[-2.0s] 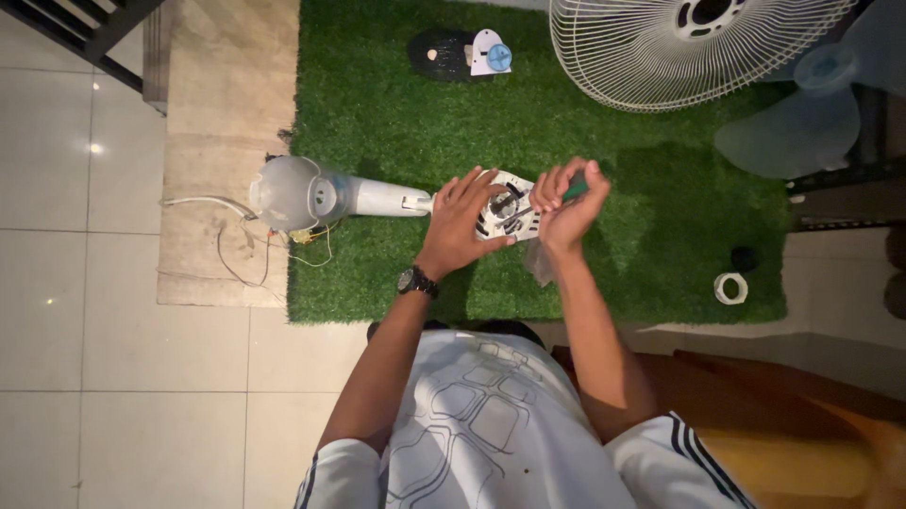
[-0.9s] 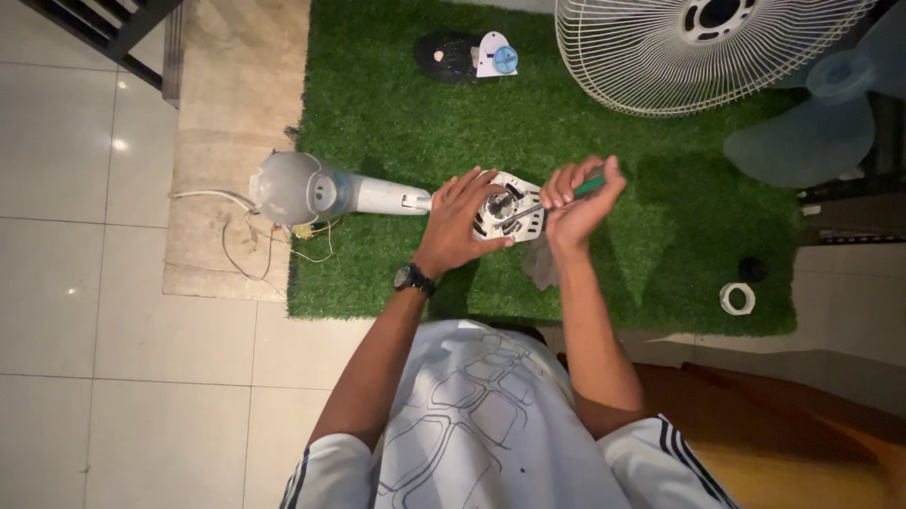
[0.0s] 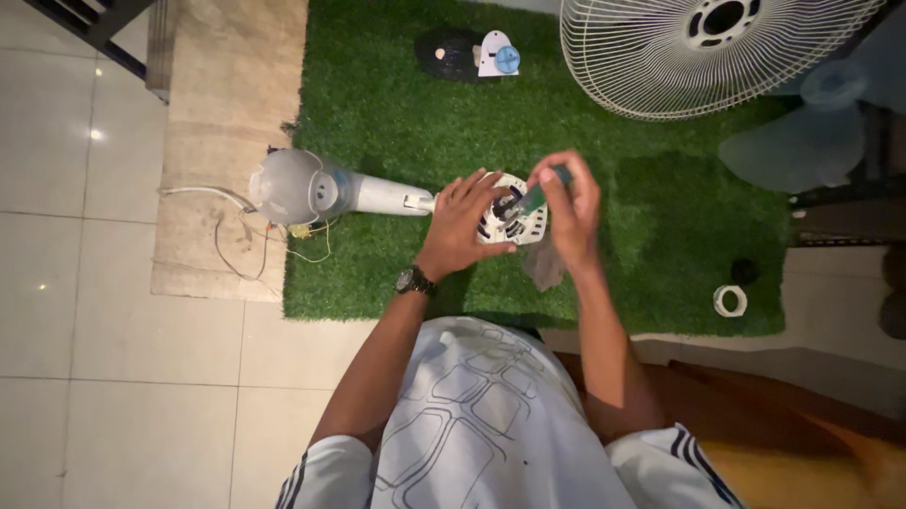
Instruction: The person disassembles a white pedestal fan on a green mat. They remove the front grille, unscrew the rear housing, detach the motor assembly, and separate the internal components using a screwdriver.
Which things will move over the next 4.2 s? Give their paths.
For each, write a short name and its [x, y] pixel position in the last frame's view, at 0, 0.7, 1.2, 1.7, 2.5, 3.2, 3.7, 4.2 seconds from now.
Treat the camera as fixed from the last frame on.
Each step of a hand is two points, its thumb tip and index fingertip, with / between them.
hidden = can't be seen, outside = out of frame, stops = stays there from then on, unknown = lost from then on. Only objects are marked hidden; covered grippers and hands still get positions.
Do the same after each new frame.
green-handled screwdriver: [534, 198] [517, 207] [520, 205] [521, 212] [518, 210] [502, 207] [523, 209] [524, 200]
right hand: [556, 176]/[541, 186] [491, 183]/[507, 196] [508, 221]/[528, 183] [518, 220]/[538, 172] [502, 219]/[526, 176] [491, 215]/[494, 183] [513, 226]/[535, 186] [518, 209]/[528, 187]

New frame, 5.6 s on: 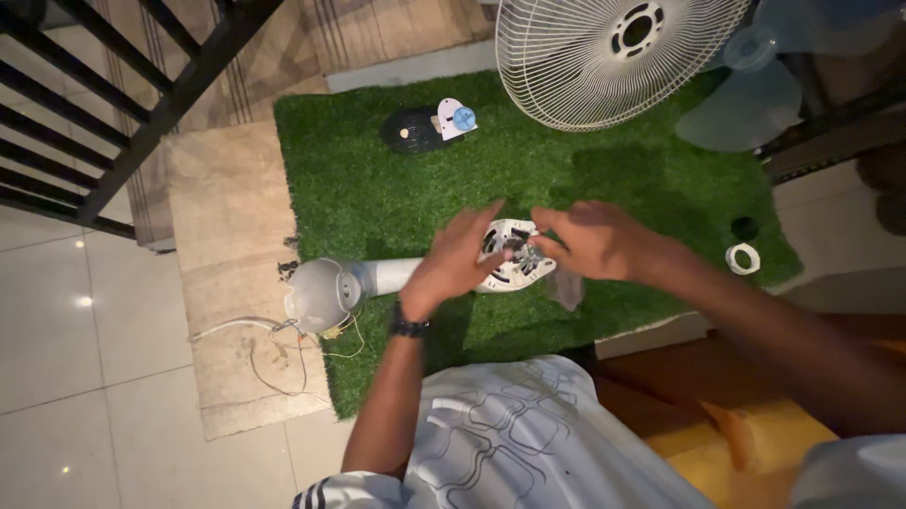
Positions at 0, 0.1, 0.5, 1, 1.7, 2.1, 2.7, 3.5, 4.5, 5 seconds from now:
left hand: [520, 253]/[507, 193] [535, 247]/[538, 188] outside outside [583, 414]/[798, 274] [537, 274]/[504, 190] [527, 290]/[505, 215] stops
right hand: [540, 244]/[550, 231] [539, 246]/[544, 233] [538, 253]/[548, 242] [539, 257]/[547, 244] [534, 261]/[544, 234] [540, 249]/[547, 221] [544, 250]/[549, 218] [529, 248]/[526, 224] [540, 239]/[550, 221] [527, 261]/[513, 238]

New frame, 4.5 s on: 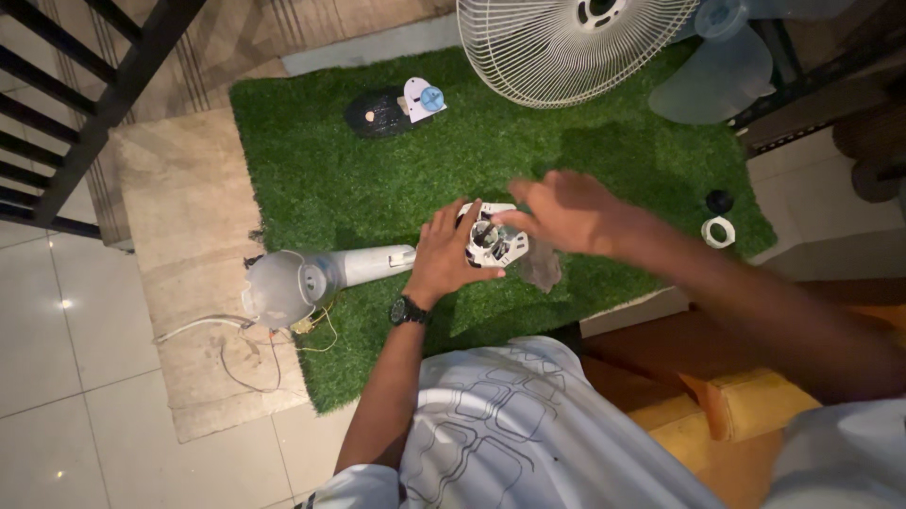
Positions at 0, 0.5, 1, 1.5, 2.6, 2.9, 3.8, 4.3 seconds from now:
green-handled screwdriver: [508, 223] [504, 228] [498, 222] [499, 229] [546, 224] [526, 258] [528, 272] [521, 270]
left hand: [503, 277]/[477, 202] [500, 277]/[474, 202] [500, 277]/[472, 202] [502, 276]/[473, 201] [473, 258]/[482, 264] [474, 255]/[483, 267] [481, 263]/[491, 271] [491, 267]/[503, 273]
right hand: [511, 226]/[521, 206] [496, 250]/[480, 227] [499, 243]/[508, 203] [508, 249]/[482, 204] [519, 219]/[521, 223] [501, 257]/[499, 256] [504, 270]/[502, 272] [501, 265]/[497, 274]

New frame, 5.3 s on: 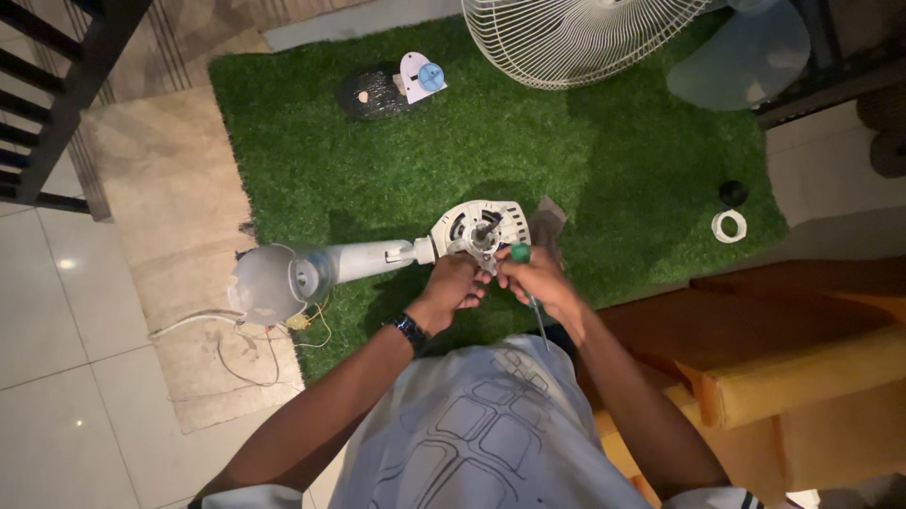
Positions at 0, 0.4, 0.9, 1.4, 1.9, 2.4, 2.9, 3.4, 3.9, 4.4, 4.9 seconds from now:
green-handled screwdriver: [527, 271] [527, 270] [518, 266] [514, 269] [518, 257] [517, 254] [527, 276] [454, 290] [408, 187] [401, 172] [380, 195]
small dark screw: hidden hidden hidden hidden hidden hidden [454, 244] [399, 295] [175, 293] [204, 290] [227, 288]
left hand: [475, 263]/[486, 271] [477, 267]/[487, 274] [482, 264]/[497, 272] [486, 254]/[498, 270] [485, 254]/[498, 274] [486, 255]/[497, 272] [454, 249]/[455, 247] [379, 309]/[376, 294] [161, 296]/[157, 294] [187, 285]/[189, 282] [233, 313]/[234, 307]
right hand: [502, 268]/[495, 261] [503, 268]/[497, 265] [495, 263]/[494, 259] [498, 273]/[499, 255] [492, 257]/[497, 253] [493, 256]/[498, 253] [493, 272]/[495, 272] [418, 288]/[418, 295] [370, 157]/[378, 143] [375, 184]/[371, 169] [382, 214]/[389, 210]

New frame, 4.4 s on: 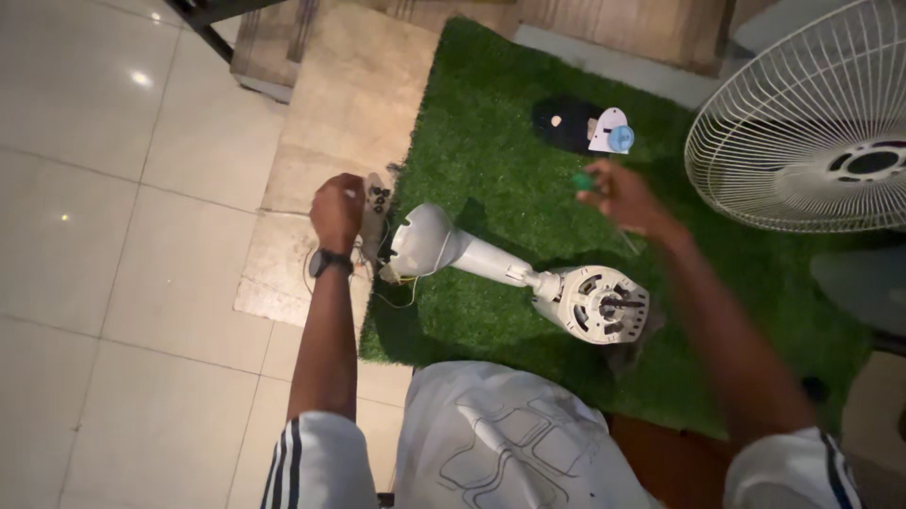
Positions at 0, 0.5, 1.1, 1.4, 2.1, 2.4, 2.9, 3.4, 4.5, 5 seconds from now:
green-handled screwdriver: [599, 198] [562, 202] [611, 204] stops
white slotted motor cover plate: [603, 304] [603, 304] [603, 304] [621, 297] [621, 299] [624, 295] [622, 293] [625, 292] [621, 281] [651, 275]
white fan body with motor: [478, 256] [478, 256] [485, 245] [490, 242] [493, 245] [493, 242] [494, 243] [496, 239] [500, 242] [506, 244]
left hand: [358, 184]/[359, 182] [467, 257]/[469, 252] [581, 251]/[556, 267] [582, 246]/[562, 264] [581, 246]/[561, 261] [580, 246]/[560, 259] [584, 242]/[564, 256] stops
right hand: [579, 197]/[579, 181] [560, 224]/[561, 222] [592, 250]/[605, 261] [599, 245]/[607, 253] [601, 253]/[610, 253] [610, 240]/[626, 228] [651, 232]/[657, 269] [651, 238]/[659, 271] [677, 288]/[659, 306] [712, 294]/[677, 301]

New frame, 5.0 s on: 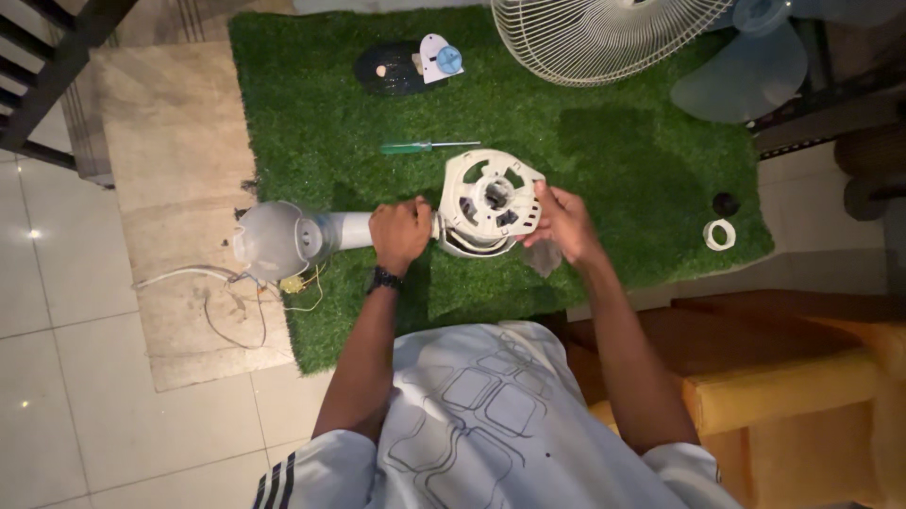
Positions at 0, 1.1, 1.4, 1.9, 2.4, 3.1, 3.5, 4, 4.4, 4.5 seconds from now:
white slotted motor cover plate: [493, 194] [461, 165] [323, 91] [311, 67] [326, 75] stops
white fan body with motor: [354, 230] [326, 233] [326, 233] [326, 233] [326, 233] [348, 244] [343, 242] [325, 235] stops
white vented motor housing cup: [477, 245] [477, 245] [477, 245] [477, 245] [485, 235] [478, 237] [488, 246] [493, 229] [558, 209] [578, 206]
left hand: [422, 200]/[419, 216] [405, 180]/[418, 168] [326, 132]/[331, 118] [315, 95]/[320, 94] [472, 148]/[485, 164] [525, 199]/[503, 234] [497, 184]/[489, 229] [426, 170]/[424, 227] [436, 182]/[438, 238] [453, 189]/[455, 243]
right hand: [540, 185]/[522, 205] [547, 165]/[522, 165] [539, 167]/[525, 165] [565, 196]/[552, 198] [494, 269]/[511, 201] [475, 270]/[503, 207] [469, 275]/[501, 207] [495, 270]/[519, 195] [544, 252]/[597, 179] [556, 248]/[615, 181]

